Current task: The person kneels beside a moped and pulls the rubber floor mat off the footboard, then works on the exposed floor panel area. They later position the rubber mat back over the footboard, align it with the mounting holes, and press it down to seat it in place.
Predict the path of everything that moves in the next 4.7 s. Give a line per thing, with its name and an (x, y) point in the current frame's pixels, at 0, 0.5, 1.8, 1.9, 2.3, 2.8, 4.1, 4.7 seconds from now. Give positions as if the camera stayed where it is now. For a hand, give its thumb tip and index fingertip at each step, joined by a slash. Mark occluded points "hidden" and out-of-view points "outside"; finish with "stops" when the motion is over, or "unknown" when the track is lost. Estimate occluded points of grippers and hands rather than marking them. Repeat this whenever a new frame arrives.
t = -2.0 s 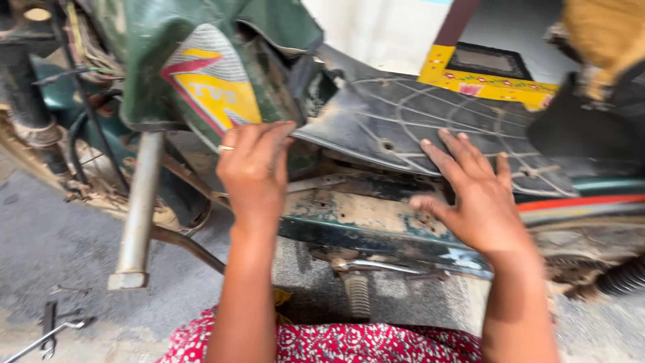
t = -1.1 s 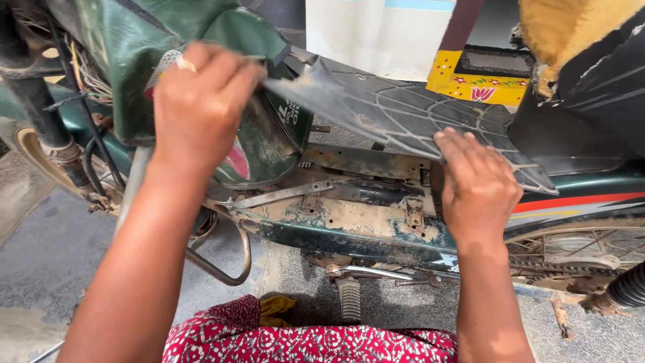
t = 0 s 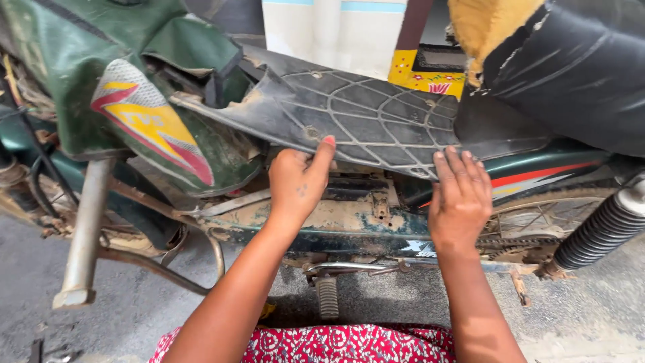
dark grey ribbed rubber floor mat: (348, 116) (341, 113) (326, 208) (351, 197) (340, 165) (294, 138) (300, 131) (296, 136)
left hand: (334, 142)/(331, 166) (330, 128)/(332, 163) (345, 224)/(335, 250) (387, 241)/(363, 261) (377, 223)/(342, 246) (301, 167)/(297, 193) (297, 149)/(287, 183) (297, 164)/(289, 194)
right hand: (439, 180)/(440, 154) (446, 172)/(443, 146) (439, 324)/(444, 298) (435, 328)/(440, 302) (407, 286)/(413, 255) (379, 214)/(376, 186) (380, 208)/(374, 181) (376, 214)/(368, 183)

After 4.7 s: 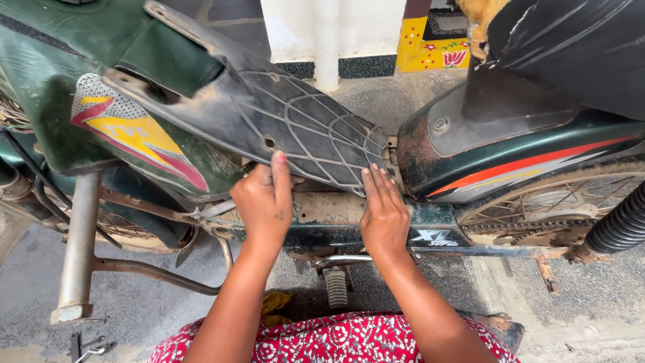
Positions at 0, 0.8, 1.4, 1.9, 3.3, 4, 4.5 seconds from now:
dark grey ribbed rubber floor mat: (282, 123) (301, 136) (279, 129) (275, 135) (371, 237) (366, 197) (353, 192)
left hand: (282, 153)/(278, 186) (255, 164)/(249, 166) (207, 162)/(184, 132) (212, 165)/(187, 136) (258, 261)/(285, 255) (255, 219)/(278, 219) (232, 212)/(259, 208)
right hand: (376, 201)/(365, 168) (377, 207)/(362, 171) (312, 160)/(311, 131) (219, 80)/(202, 35) (273, 174)/(255, 131) (266, 163)/(270, 120) (488, 212)/(497, 204)

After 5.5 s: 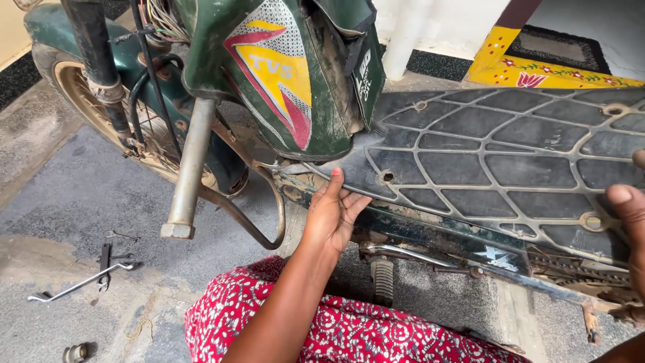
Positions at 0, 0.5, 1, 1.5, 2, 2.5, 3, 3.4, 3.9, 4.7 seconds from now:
dark grey ribbed rubber floor mat: (489, 156) (486, 146) (478, 167) (475, 181) (456, 191) (464, 185) (458, 191) (456, 209) (406, 217) (394, 220)
left hand: (337, 168)/(354, 171) (344, 167)/(361, 172) (336, 167)/(348, 174) (345, 183)/(355, 192) (335, 177)/(344, 185) (314, 160)/(321, 166) (314, 162)/(320, 169) (302, 170)/(300, 172) (269, 152)/(273, 151) (269, 145)/(268, 150)

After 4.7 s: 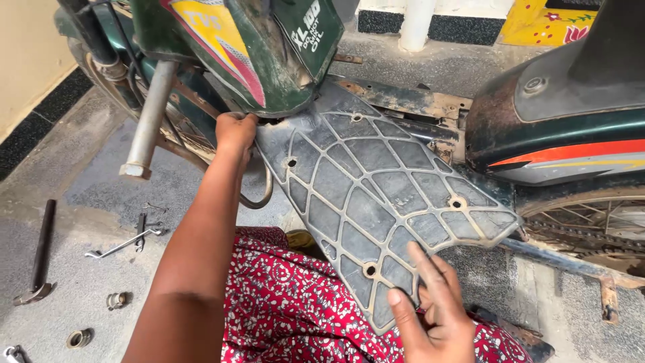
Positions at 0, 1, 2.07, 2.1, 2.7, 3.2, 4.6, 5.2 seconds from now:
dark grey ribbed rubber floor mat: (361, 182) (384, 158) (383, 108) (383, 111) (393, 117) (397, 116) (395, 113) (397, 104)
left hand: (256, 115)/(257, 121) (250, 132)/(238, 126) (349, 173)/(355, 138) (350, 172)/(358, 138) (440, 121)/(441, 95) (534, 74)/(484, 70) (529, 63)/(483, 57) (519, 65)/(470, 53)
right hand: (394, 293)/(415, 249) (425, 257)/(434, 224) (484, 159)/(550, 113) (486, 159)/(549, 114) (498, 162)/(497, 141) (502, 164)/(484, 160) (416, 178)/(463, 126) (423, 152)/(459, 126)

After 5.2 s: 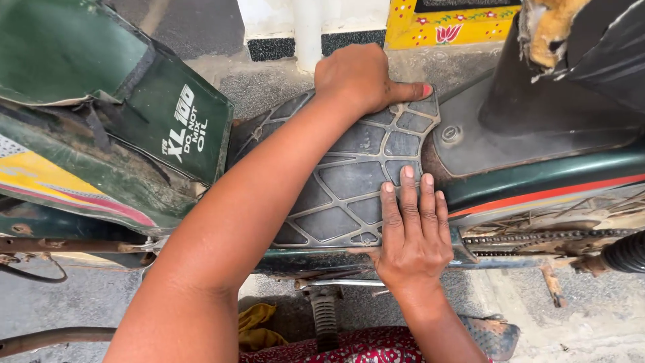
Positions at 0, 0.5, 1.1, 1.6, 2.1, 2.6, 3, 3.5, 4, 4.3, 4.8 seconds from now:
left hand: (431, 96)/(376, 86) (426, 97)/(380, 62) (413, 108)/(377, 74) (402, 103)/(367, 74) (396, 107)/(365, 83) (395, 104)/(368, 84) (367, 72)/(348, 79) (370, 117)/(343, 119) stops
right hand: (359, 224)/(390, 182) (356, 230)/(390, 177) (365, 217)/(388, 177) (365, 214)/(385, 169) (381, 222)/(387, 168) (367, 212)/(359, 187) (350, 228)/(342, 205) (342, 224)/(350, 202) (359, 203)/(364, 205) (328, 223)/(347, 196) (361, 208)/(346, 179)

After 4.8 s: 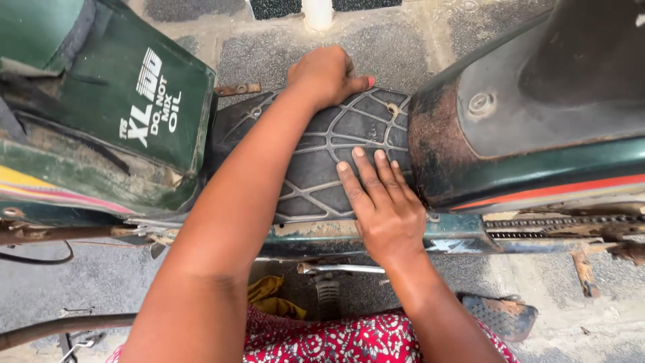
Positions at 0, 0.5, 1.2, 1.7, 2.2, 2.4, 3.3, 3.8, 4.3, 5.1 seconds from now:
dark grey ribbed rubber floor mat: (304, 156) (310, 154) (313, 166) (311, 174) (299, 186) (296, 179) (285, 177) (287, 180) (301, 170) (303, 165)
left hand: (373, 85)/(343, 87) (373, 84)/(345, 87) (364, 76)/(352, 77) (315, 220)/(317, 199) (166, 268)/(123, 251) (181, 256)/(122, 242) (266, 241)/(256, 218) (279, 221)/(268, 193) (314, 151)/(281, 114) (318, 152)/(282, 109)
right hand: (363, 195)/(344, 162) (360, 187)/(345, 161) (313, 222)/(319, 187) (324, 212)/(328, 189) (317, 221)/(318, 195) (320, 222)/(318, 194) (332, 200)/(338, 198) (330, 200)/(338, 196) (324, 210)/(330, 198) (320, 215)/(327, 194)

